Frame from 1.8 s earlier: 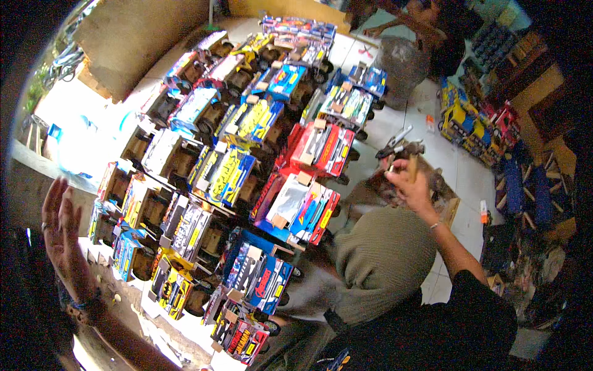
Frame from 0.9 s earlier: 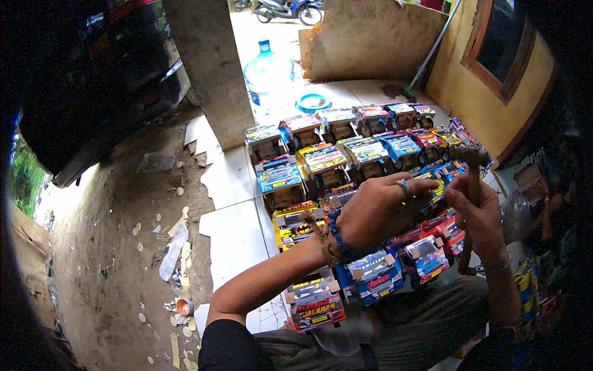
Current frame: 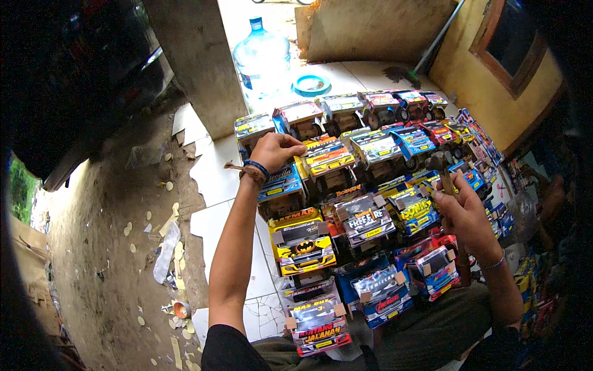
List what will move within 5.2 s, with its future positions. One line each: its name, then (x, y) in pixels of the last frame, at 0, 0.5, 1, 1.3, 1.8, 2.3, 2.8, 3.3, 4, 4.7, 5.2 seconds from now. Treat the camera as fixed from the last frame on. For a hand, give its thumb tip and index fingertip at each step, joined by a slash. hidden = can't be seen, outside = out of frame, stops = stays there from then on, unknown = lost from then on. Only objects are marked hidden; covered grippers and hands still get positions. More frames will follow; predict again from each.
wooden-handled hammer: (455, 209) (424, 197) (357, 157) (347, 153) (344, 153) (349, 150) (350, 148) (523, 185) (408, 309) (418, 306) (507, 287)
left hand: (302, 148)/(298, 146) (306, 146)/(302, 145) (309, 145)/(303, 144) (309, 146)/(304, 144) (311, 146)/(305, 144) (310, 146)/(304, 145) (310, 145)/(304, 145) (298, 139)/(295, 135) (297, 145)/(295, 131) (361, 182)/(367, 170) (492, 277)/(496, 254)
right hand: (438, 192)/(437, 188) (416, 193)/(410, 184) (358, 159)/(347, 133) (353, 160)/(336, 135) (352, 161)/(332, 133) (357, 163)/(337, 132) (355, 161)/(336, 133) (524, 174)/(521, 164) (406, 308)/(405, 308) (414, 300)/(416, 292) (492, 271)/(500, 256)

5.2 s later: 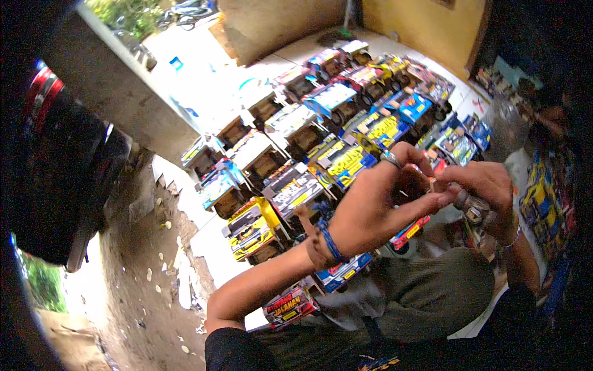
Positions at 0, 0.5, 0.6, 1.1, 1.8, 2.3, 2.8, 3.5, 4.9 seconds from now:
wooden-handled hammer: (474, 211) (416, 104) (415, 122) (402, 128) (356, 125) (330, 115) (308, 116) stops
small wooden block with nail: (434, 184) (268, 108) (271, 111) (280, 116) stops
left hand: (439, 205)/(434, 175) (267, 110)/(268, 106) (269, 111)/(269, 109) (280, 115)/(276, 118) stops
right hand: (444, 197)/(443, 176) (360, 68)/(364, 71) (366, 73)/(369, 83) (369, 93)/(366, 98) (331, 101)/(330, 105) (313, 109)/(316, 108) (311, 120)/(301, 102) (307, 112)/(294, 91) (310, 118)/(291, 98)

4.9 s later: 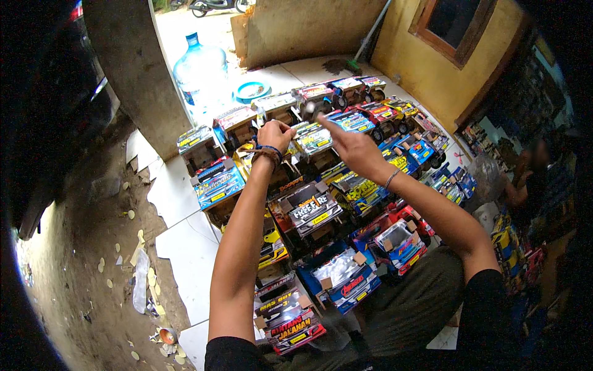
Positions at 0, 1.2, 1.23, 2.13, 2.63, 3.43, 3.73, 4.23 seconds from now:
wooden-handled hammer: (334, 134) (367, 117) (367, 118) (399, 344) outside (440, 239) (521, 250) (484, 292)
left hand: (295, 130)/(288, 133) (291, 141)/(285, 133) (290, 140)/(285, 132) (286, 135)/(280, 126) (295, 133)/(287, 129) (203, 109)/(209, 115) (200, 97)/(209, 100) (240, 129)/(242, 131)
right hand: (334, 139)/(323, 115) (359, 108)/(351, 90) (361, 121)/(349, 102) outside outside (436, 280)/(446, 212) (548, 200)/(558, 178) (475, 273)/(478, 274)

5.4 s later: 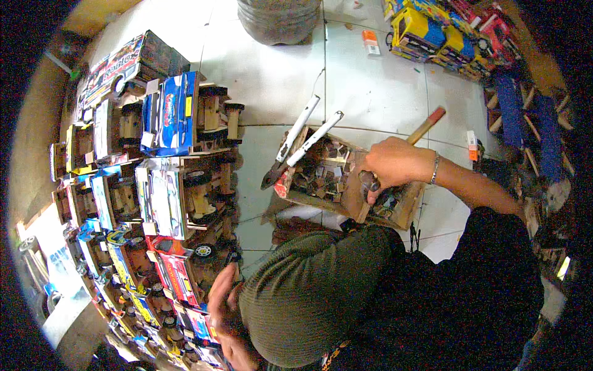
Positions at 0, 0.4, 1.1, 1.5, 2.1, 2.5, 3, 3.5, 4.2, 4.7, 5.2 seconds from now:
wooden-handled hammer: (403, 148) (403, 152) (391, 144) (339, 118) (248, 149) (285, 144) (427, 142) (428, 151) (423, 155) stops
left hand: (231, 320)/(241, 277) (324, 184)/(326, 177) (327, 167)/(321, 153) (217, 169)/(195, 142) (134, 304)/(106, 294) (151, 308)/(134, 291) (363, 319)/(362, 306) (378, 321)/(384, 305) (311, 244)/(324, 222) (315, 205)/(322, 187) (331, 171)/(330, 165)
right hand: (373, 204)/(375, 178) (373, 201)/(377, 177) (364, 156)/(364, 148) (306, 99)/(296, 74) (193, 117)/(185, 99) (253, 111)/(233, 61) (375, 141)/(368, 123) (377, 145)/(371, 136) (423, 145)/(426, 140) (412, 153)/(413, 146) (408, 148)/(411, 147)

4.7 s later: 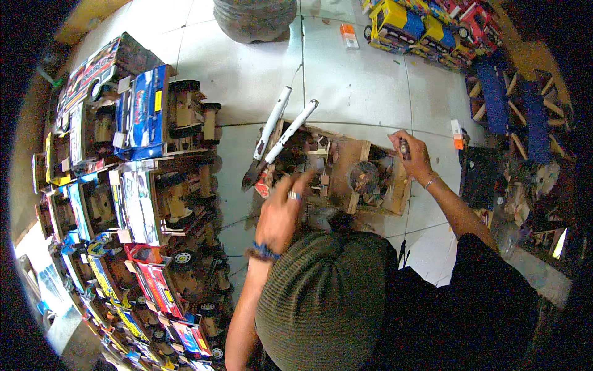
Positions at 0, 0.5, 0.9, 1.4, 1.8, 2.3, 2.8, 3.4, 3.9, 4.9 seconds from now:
wooden-handled hammer: (405, 148) (407, 149) (408, 150) (408, 150) (411, 145) (390, 104) (235, 211) (291, 102) (251, 167) (289, 166)
small wooden block with nail: hidden hidden hidden hidden hidden hidden (242, 247) (205, 220) (175, 195) (134, 265)
left hand: (298, 201)/(305, 182) (314, 167)/(313, 162) (327, 166)/(327, 159) (339, 166)/(334, 157) (347, 168)/(341, 155) (343, 167)/(338, 152) (244, 270)/(240, 262) (232, 265)/(210, 255) (194, 262)/(167, 255) (130, 276)/(132, 259)
right hand: (397, 144)/(397, 137) (393, 140)/(396, 139) (392, 141)/(395, 139) (393, 139)/(395, 138) (401, 143)/(401, 136) (369, 102)/(357, 90) (207, 213)/(197, 191) (283, 135)/(254, 111) (203, 170)/(189, 120) (235, 91)/(222, 100)

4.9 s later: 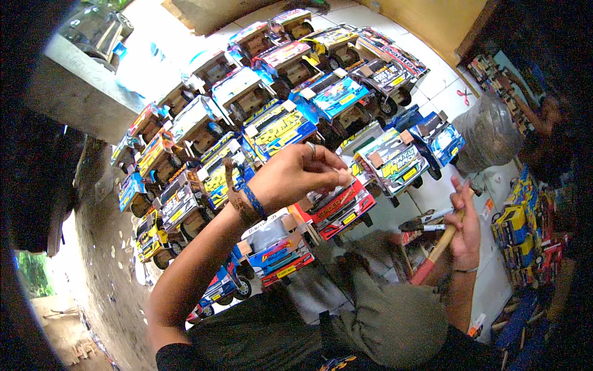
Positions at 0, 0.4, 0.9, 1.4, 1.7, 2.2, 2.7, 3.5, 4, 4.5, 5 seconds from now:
wooden-handled hammer: (447, 237) (456, 229) (478, 190) (434, 143) (349, 110) (262, 134) (218, 158) (197, 142) (174, 137) (169, 137) (167, 141)
small wooden block with nail: (349, 176) (339, 146) (178, 75) (152, 131) (145, 139) (145, 116) (172, 121) (176, 119) hidden hidden hidden
left hand: (346, 176)/(341, 170) (338, 148)/(336, 144) (173, 79)/(180, 75) (146, 134)/(150, 128) (139, 141)/(145, 137) (139, 121)/(146, 116) (168, 123)/(175, 120) (170, 119)/(179, 118) stops
right hand: (469, 186)/(450, 178) (458, 228)/(450, 207) (470, 197)/(478, 172) (427, 162)/(428, 131) (351, 147)/(346, 107) (263, 174)/(267, 132) (219, 189)/(229, 157) (193, 160)/(200, 137) (193, 145)/(167, 127) (190, 146)/(162, 128) (186, 150)/(158, 132)

